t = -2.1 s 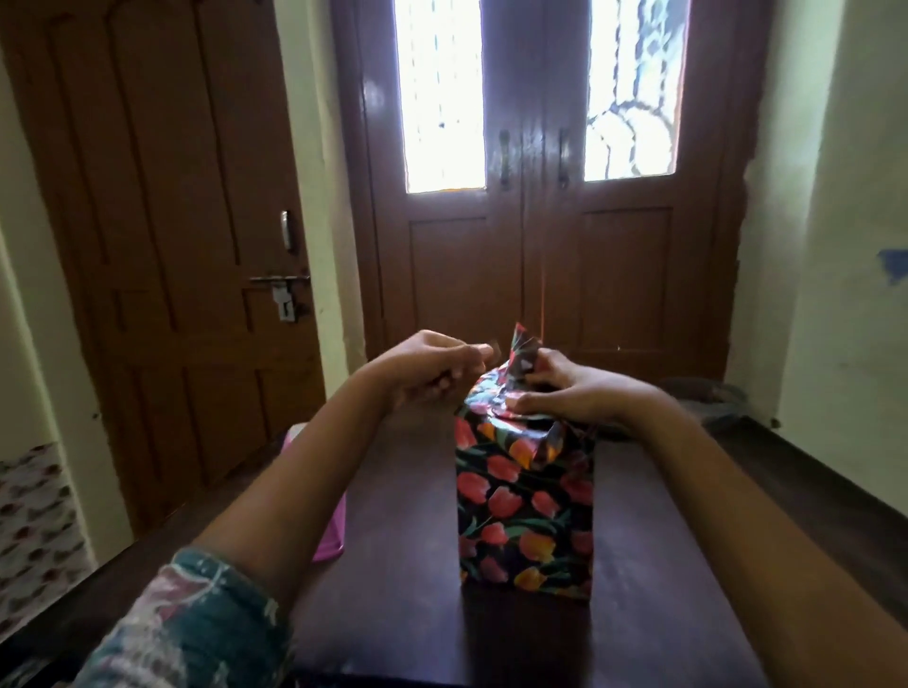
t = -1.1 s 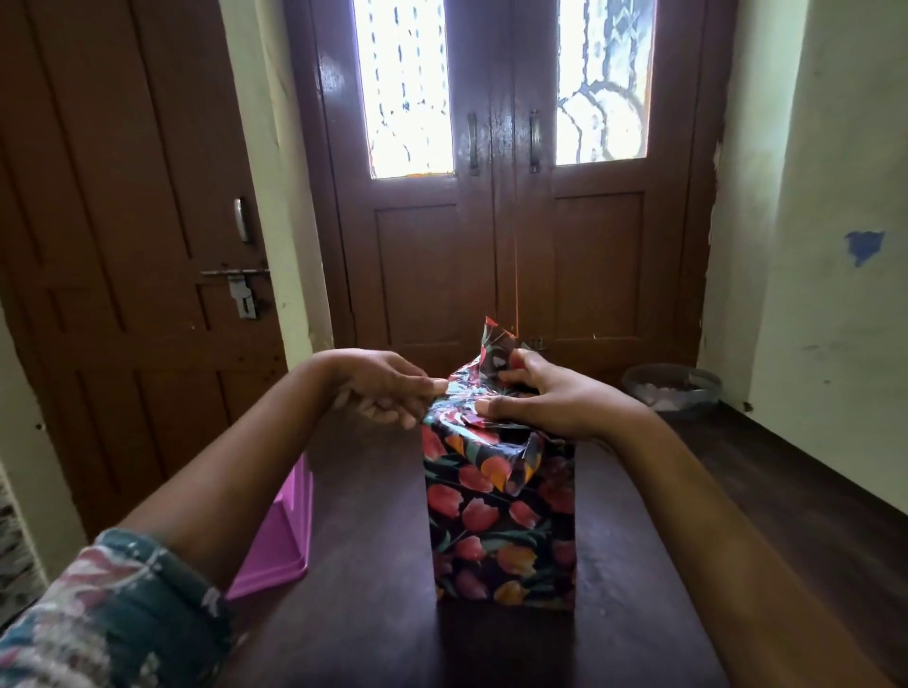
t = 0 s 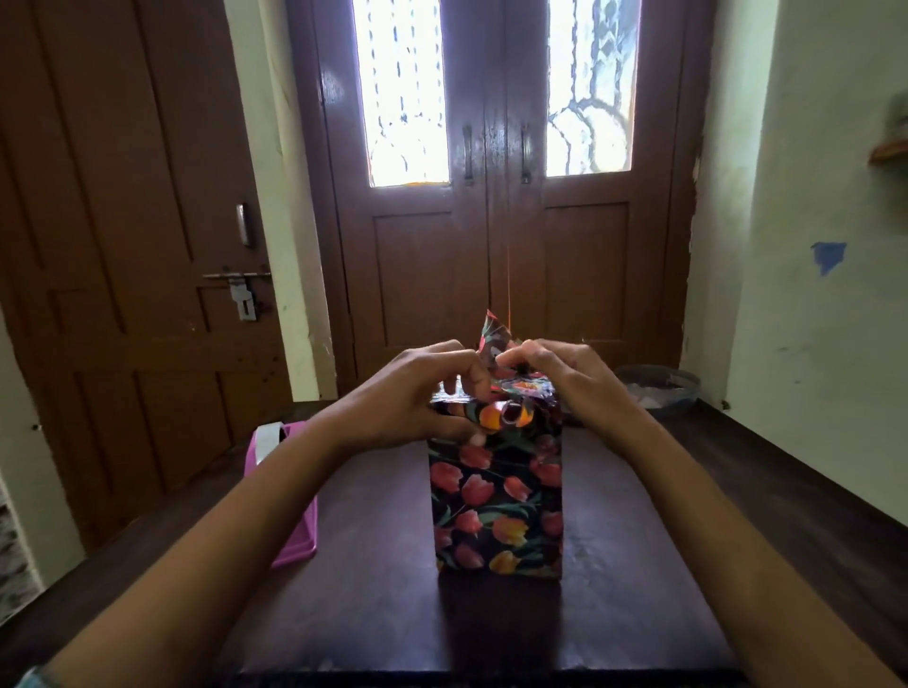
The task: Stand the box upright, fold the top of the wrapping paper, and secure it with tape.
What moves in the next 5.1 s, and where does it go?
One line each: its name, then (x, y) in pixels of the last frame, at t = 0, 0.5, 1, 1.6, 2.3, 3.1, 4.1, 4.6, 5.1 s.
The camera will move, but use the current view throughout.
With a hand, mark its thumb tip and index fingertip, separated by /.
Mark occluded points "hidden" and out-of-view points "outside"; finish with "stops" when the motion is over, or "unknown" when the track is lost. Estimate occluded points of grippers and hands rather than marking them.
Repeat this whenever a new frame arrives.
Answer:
box wrapped in tulip paper: (497, 479) (497, 484) (492, 479) (486, 478) (484, 476) (476, 472) (442, 485) (450, 486) (452, 482)
left hand: (489, 432)/(490, 393) (476, 427)/(483, 402) (472, 357)/(471, 380) (462, 326)/(487, 362) (476, 341)/(474, 345) (477, 339)/(477, 334) (469, 372)/(453, 362) (472, 388)/(455, 372) (423, 352)/(431, 349)
right hand: (521, 338)/(493, 359) (511, 462)/(505, 378) (500, 361)/(497, 367) (498, 358)/(491, 351) (491, 382)/(497, 359) (509, 346)/(493, 356) (459, 397)/(478, 347) (478, 386)/(467, 353) (476, 385)/(444, 392)

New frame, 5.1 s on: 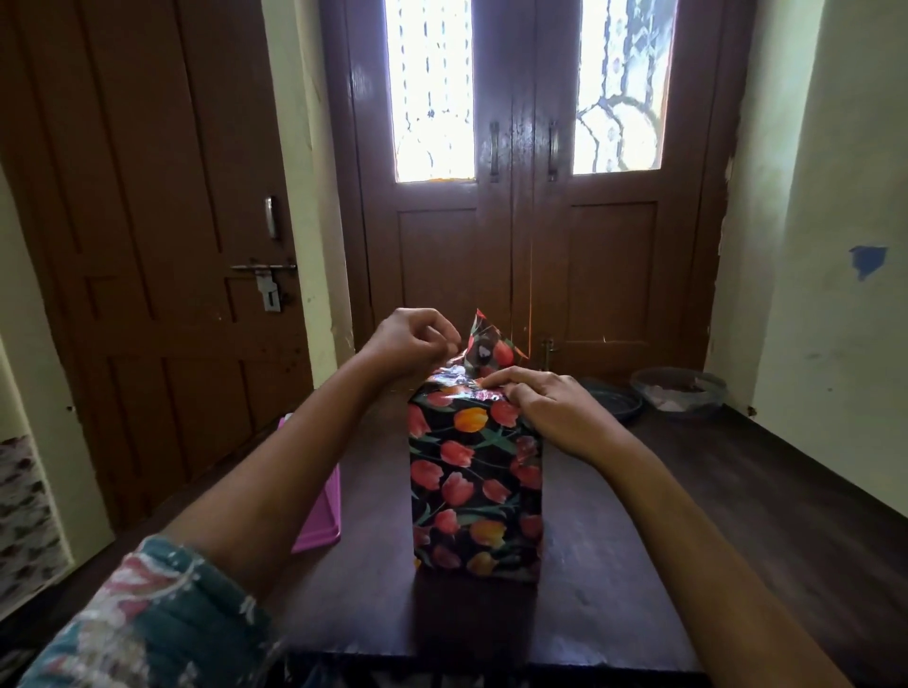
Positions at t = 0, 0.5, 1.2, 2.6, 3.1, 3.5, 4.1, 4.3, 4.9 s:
piece of clear tape: hidden hidden hidden (303, 490) (371, 417) (434, 351) (484, 377) (485, 385) (475, 393)
left hand: (451, 346)/(458, 344) (441, 377)/(463, 385) (299, 455)/(287, 462) (301, 493)/(308, 507) (290, 540)/(280, 551) (427, 337)/(421, 364) (493, 364)/(477, 379) (495, 374)/(474, 381) (492, 378)/(458, 376)
right hand: (504, 380)/(472, 386) (449, 417)/(468, 374) (433, 418)/(469, 370) (458, 367)/(482, 391) (475, 390)/(478, 385) (474, 388)/(474, 382) (483, 396)/(488, 359) (483, 398)/(494, 358) (477, 393)/(501, 364)

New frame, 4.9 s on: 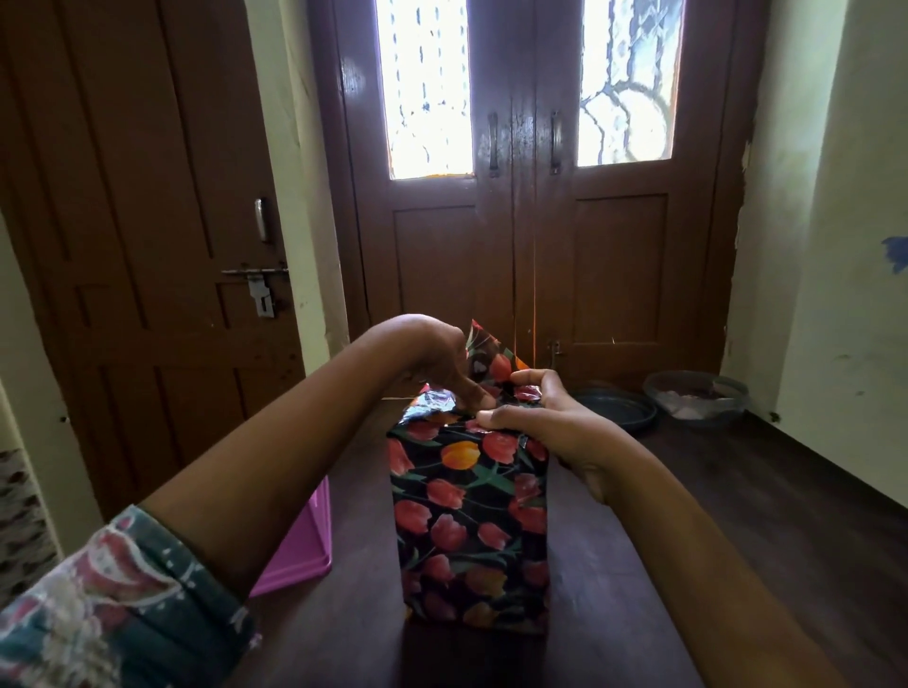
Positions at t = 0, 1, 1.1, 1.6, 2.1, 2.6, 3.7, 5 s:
box wrapped in tulip paper: (471, 514) (473, 512) (476, 511) (471, 515) (485, 520) (529, 499) (482, 482) (469, 485)
left hand: (491, 394)/(454, 390) (461, 397)/(434, 378) (465, 396)/(434, 381) (446, 387)/(430, 359) (387, 399)/(406, 414) (465, 401)/(486, 370) (500, 318)/(499, 321) (465, 347)/(459, 356)
right hand: (474, 414)/(502, 377) (478, 392)/(528, 351) (487, 393)/(526, 352) (431, 410)/(475, 403) (454, 444)/(493, 398) (559, 408)/(545, 399) (497, 373)/(502, 386) (474, 435)/(479, 378)

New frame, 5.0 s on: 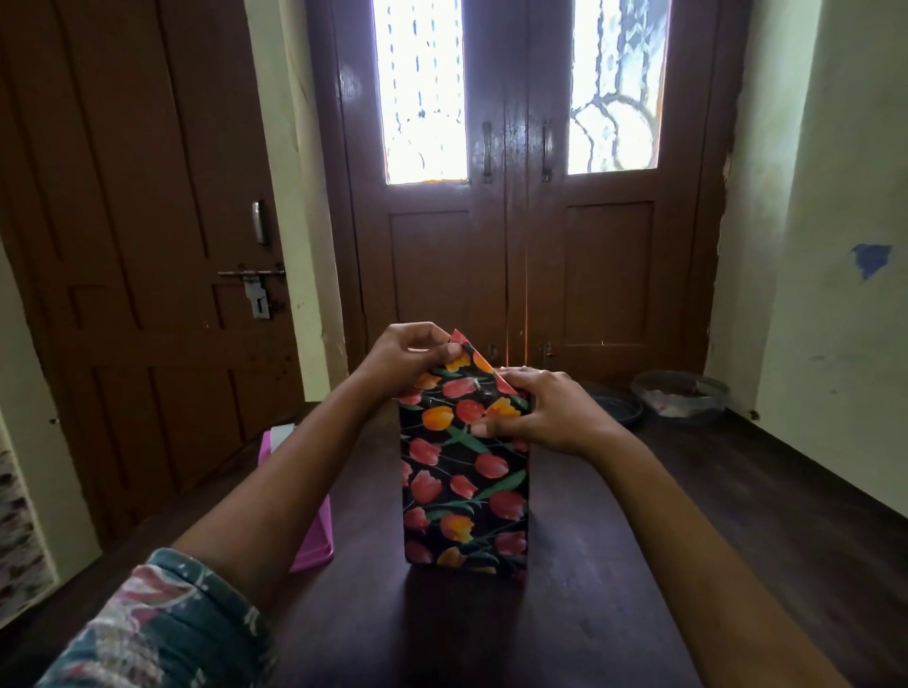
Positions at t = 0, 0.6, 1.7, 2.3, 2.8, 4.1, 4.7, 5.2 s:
piece of clear tape: hidden hidden hidden hidden hidden (302, 505) (301, 508) (322, 438)
left hand: (461, 346)/(455, 354) (457, 378)/(454, 375) (338, 398)/(343, 396) (285, 456)/(277, 484) (306, 457)/(297, 482) (302, 501)/(307, 508) (307, 504)/(307, 518) (320, 436)/(324, 438)
right hand: (470, 427)/(474, 375) (475, 407)/(479, 365) (446, 379)/(447, 375) (442, 378)/(450, 369) (441, 380)/(451, 371) (443, 376)/(453, 367) (455, 372)/(465, 388) (461, 383)/(461, 374)

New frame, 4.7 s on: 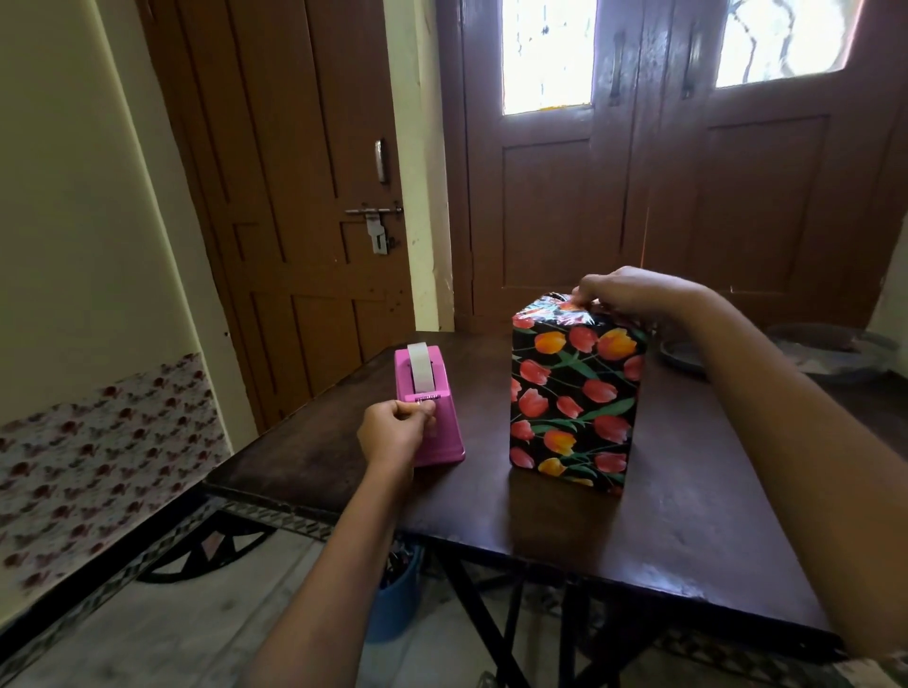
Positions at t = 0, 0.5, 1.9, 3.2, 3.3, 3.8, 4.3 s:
box wrapped in tulip paper: (575, 397) (574, 394) (566, 398) (570, 398) (569, 397) (597, 345) (617, 403)
piece of clear tape: (426, 403) (447, 344) (581, 310) hidden hidden hidden hidden
left hand: (430, 401)/(430, 411) (446, 342)/(449, 344) (576, 303)/(564, 285) (562, 301)/(549, 306) (558, 291)/(540, 312) (562, 286)/(566, 325) (546, 372)/(568, 367)
right hand: (572, 294)/(578, 312) (575, 307)/(575, 300) (572, 311)/(607, 287) (630, 294)/(622, 297) (649, 284)/(635, 307) (634, 300)/(631, 307) (674, 346)/(668, 358)

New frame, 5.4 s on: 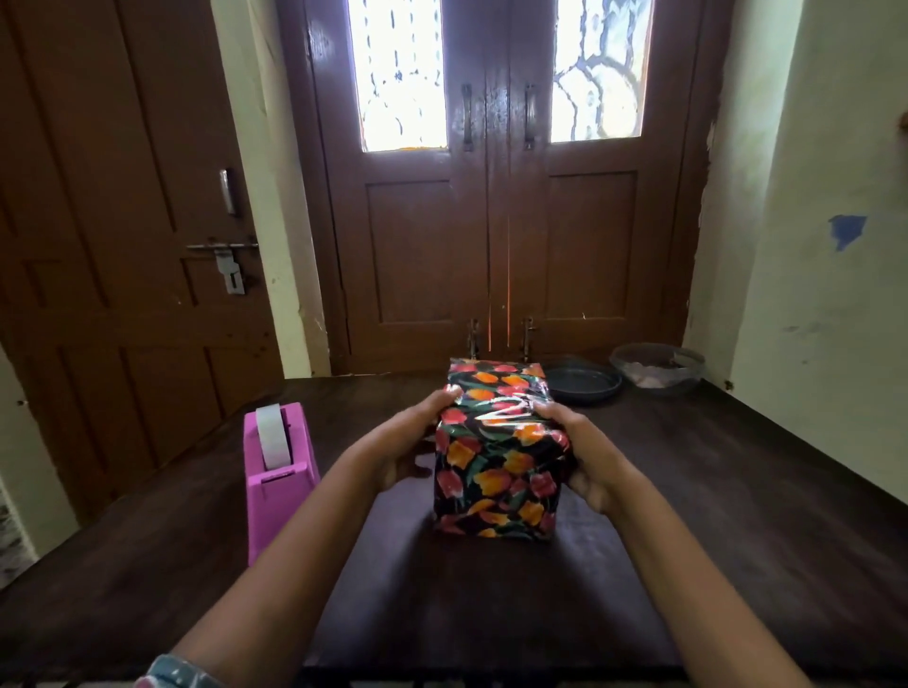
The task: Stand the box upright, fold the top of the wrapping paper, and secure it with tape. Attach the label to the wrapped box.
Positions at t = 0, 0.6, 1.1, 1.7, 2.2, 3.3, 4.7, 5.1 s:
box wrapped in tulip paper: (497, 447) (492, 454) (480, 453) (476, 442) stops
clear plastic bowl: (657, 369) (657, 369) (657, 369) (657, 369) (667, 367) (698, 433) (705, 437) (766, 466)
red-bordered gift label: hidden hidden hidden hidden hidden (719, 450) (689, 362) (598, 396)
left hand: (464, 389)/(466, 425) (460, 402)/(447, 389) (449, 399)/(442, 412) (638, 343)/(633, 346) (671, 386)/(661, 360) (684, 457)/(705, 435) (667, 353)/(670, 346) (572, 379)/(565, 385)
right hand: (529, 406)/(511, 417) (523, 393)/(505, 411) (513, 399)/(493, 422) (708, 389)/(715, 387) (720, 449)/(738, 424) (773, 431)/(798, 424) (734, 375)/(715, 381) (631, 396)/(630, 394)

